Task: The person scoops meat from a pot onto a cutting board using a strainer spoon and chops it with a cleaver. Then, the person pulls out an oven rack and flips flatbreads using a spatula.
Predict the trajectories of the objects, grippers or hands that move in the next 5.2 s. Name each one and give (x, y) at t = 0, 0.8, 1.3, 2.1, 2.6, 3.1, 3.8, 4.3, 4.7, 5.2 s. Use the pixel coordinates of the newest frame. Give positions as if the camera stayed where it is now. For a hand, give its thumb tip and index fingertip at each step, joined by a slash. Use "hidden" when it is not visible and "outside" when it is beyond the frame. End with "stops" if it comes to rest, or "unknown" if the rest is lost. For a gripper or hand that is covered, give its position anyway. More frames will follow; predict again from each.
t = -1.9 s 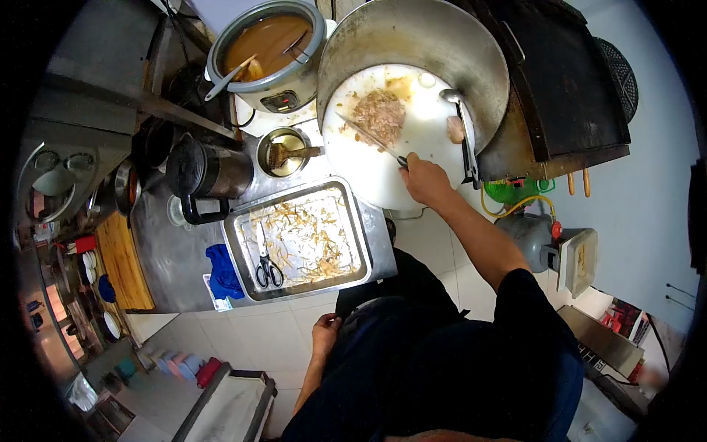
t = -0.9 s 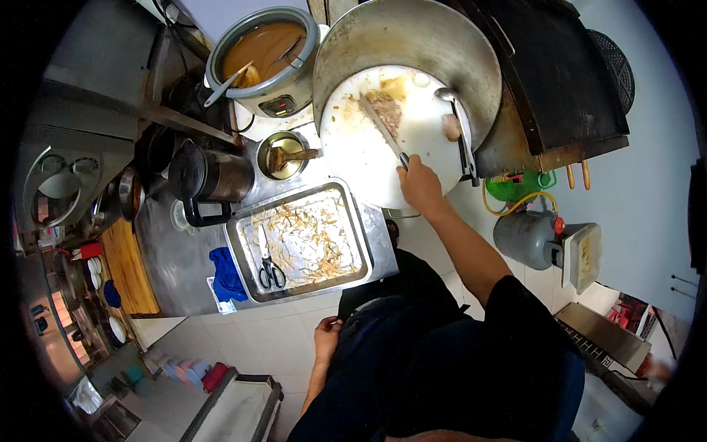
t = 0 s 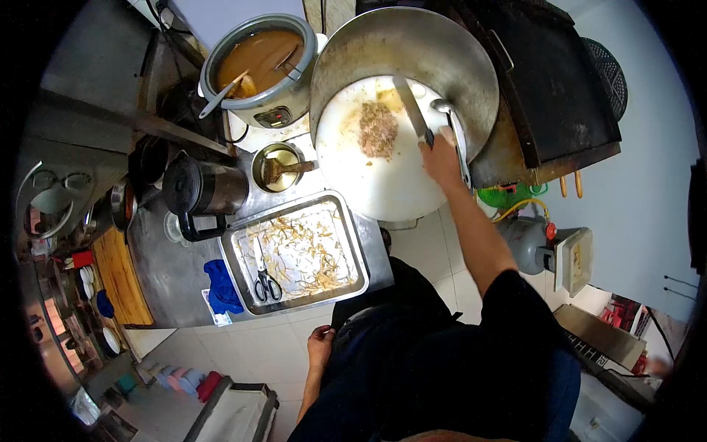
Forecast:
steel cleaver with dark handle: (412, 108) (391, 130) (375, 135) (367, 153) (365, 156) (390, 139) (400, 148) (380, 137) (382, 147) (385, 154)
right hand: (421, 146)/(431, 147) (423, 171)/(432, 168) (402, 180)/(415, 178) (400, 187)/(410, 184) (395, 193)/(406, 190) (410, 182)/(421, 181) (390, 185)/(390, 190) (398, 181)/(409, 181) (403, 190)/(413, 188) (430, 178)/(431, 175)

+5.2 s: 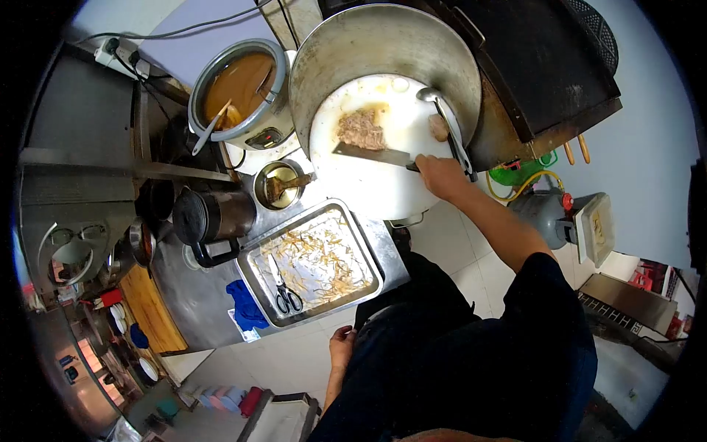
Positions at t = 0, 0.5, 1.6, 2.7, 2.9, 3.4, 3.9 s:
steel cleaver with dark handle: (376, 155) (371, 138) (375, 96) (432, 86) (449, 74) (451, 67) (454, 69)
metal ladle: (445, 118) (445, 118) (445, 118) (445, 118) (445, 118) (437, 109) (355, 120)
left hand: (353, 329)/(351, 327) (356, 329)/(352, 326) (370, 334)/(367, 332) (472, 165)/(478, 165) (462, 164)/(469, 163) (445, 137)/(457, 135) (359, 178)/(368, 183)
right hand: (425, 170)/(426, 167) (411, 168)/(418, 164) (412, 122)/(417, 121) (466, 145)/(468, 142) (475, 140)/(476, 138) (478, 140)/(479, 138) (477, 150)/(478, 146)

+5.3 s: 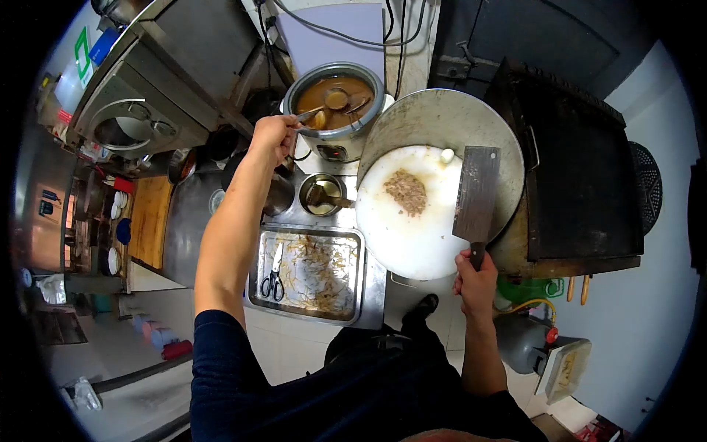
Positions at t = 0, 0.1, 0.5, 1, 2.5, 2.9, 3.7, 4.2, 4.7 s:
steel cleaver with dark handle: (476, 197) (474, 197) (471, 200) (470, 205) (477, 226) (440, 248) (421, 203) (409, 198) (431, 185)
metal ladle: (315, 109) (315, 110) (313, 112) (324, 130) (399, 190) (379, 191) (355, 233) stops
left hand: (293, 115)/(297, 125) (291, 115)/(295, 125) (285, 116)/(289, 126) (273, 135)/(276, 148) (375, 205)/(366, 209) (350, 220)/(348, 227) (329, 264)/(332, 273) stops
right hand: (460, 257)/(464, 257) (459, 256)/(461, 256) (457, 258)/(459, 257) (457, 259)/(459, 259) (465, 276)/(467, 277) (441, 285)/(441, 290) (430, 246)/(440, 246) (419, 240)/(429, 241) (438, 228)/(447, 230)

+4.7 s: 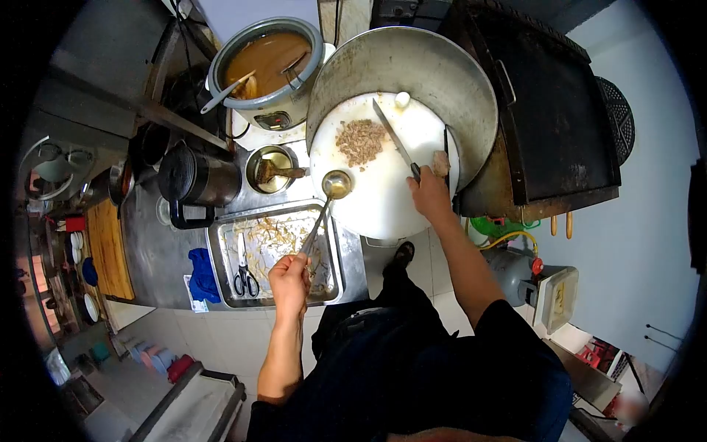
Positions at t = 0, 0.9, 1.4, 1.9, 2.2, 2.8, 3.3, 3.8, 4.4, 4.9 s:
steel cleaver with dark handle: (393, 135) (385, 129) (399, 151) (401, 154) (392, 150) (425, 182) (432, 187) (417, 139) (413, 124) (322, 86)
metal ladle: (324, 210) (315, 204) (327, 154) (328, 138) (261, 91) (250, 88) stops
chunk of cooked meat: (441, 162) (441, 162) (441, 162) (441, 162) (441, 162) (441, 162) (441, 162) (429, 108) (410, 76) (297, 46)
left hand: (301, 253)/(305, 263) (290, 245)/(297, 256) (310, 199)/(307, 210) (316, 193)/(308, 204) (246, 141)/(243, 150) (228, 125)/(245, 136) (328, 261)/(335, 266) (334, 292)/(340, 297) (325, 296)/(332, 300) (297, 313)/(303, 316)
right hand: (409, 182)/(419, 182) (407, 172)/(416, 170) (410, 196)/(417, 198) (406, 199)/(413, 201) (396, 197)/(405, 197) (427, 233)/(434, 235) (438, 223)/(437, 230) (423, 167)/(424, 176) (429, 176)/(435, 186) (339, 120)/(354, 131)

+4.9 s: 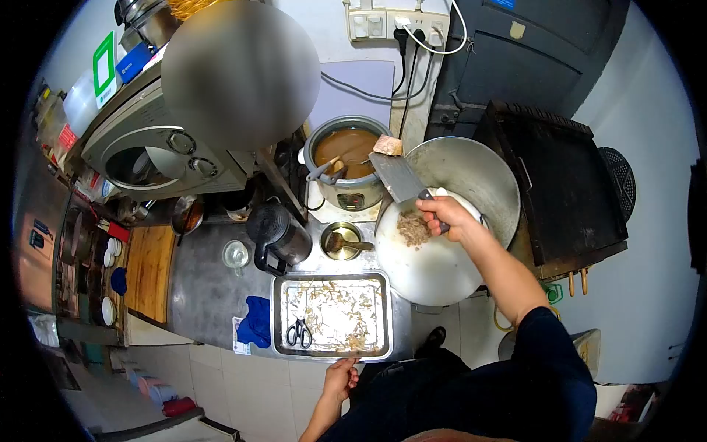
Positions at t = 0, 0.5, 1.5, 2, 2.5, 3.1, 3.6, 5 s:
steel cleaver with dark handle: (399, 178) (392, 175) (459, 258) stops
chunk of cooked meat: (388, 146) (364, 150) hidden hidden hidden hidden hidden hidden
left hand: (353, 359)/(358, 362) (339, 383)/(343, 386) (361, 385)/(361, 387) (379, 429)/(374, 429) outside outside outside outside
right hand: (418, 202)/(428, 210) (414, 184)/(420, 194) (471, 298)/(481, 291) (578, 320)/(580, 319) (570, 280)/(570, 280) (570, 291)/(568, 292) (566, 302)/(566, 301) (521, 294)/(519, 292)

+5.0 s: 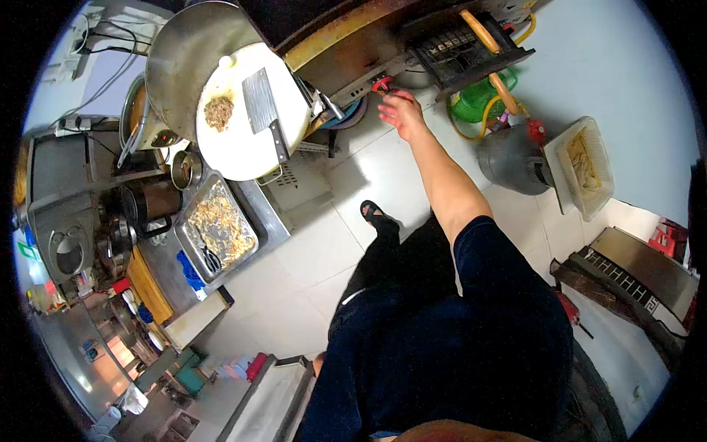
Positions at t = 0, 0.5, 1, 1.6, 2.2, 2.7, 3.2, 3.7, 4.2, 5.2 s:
metal spatula with wooden handle: (359, 93) (368, 93) (415, 126) (566, 143) (566, 124) (577, 120) (601, 85) (584, 55) (570, 54) (535, 62)
oven rack drawer with wooden handle: (468, 60) (468, 60) (468, 60) (475, 53) (459, 44) (467, 44) (467, 44) (467, 44) (467, 44) hidden
oven rack drawer with wooden handle: (475, 28) (475, 28) (475, 28) (475, 28) (475, 28) (477, 15) (512, 47) (523, 66) (532, 84) (532, 109)
round golden flatbread: hidden hidden hidden hidden hidden hidden hidden (497, 8) (505, 17) (494, 42)
left hand: (330, 353)/(328, 354) (325, 339)/(324, 341) (339, 246)/(340, 245) (518, 94)/(520, 100) (482, 45)/(484, 53) (495, 27)/(500, 39) (535, 81)/(536, 92) (549, 112)/(547, 120) (561, 137)/(558, 144) (574, 184)/(574, 191)
right hand: (388, 95)/(391, 93) (385, 109)/(392, 102) (436, 163)/(439, 158) (561, 185)/(562, 184) (564, 170)/(564, 164) (577, 165)/(574, 152) (608, 135)/(606, 120) (609, 99)/(605, 90) (598, 86)/(591, 83) (569, 87)/(564, 84)

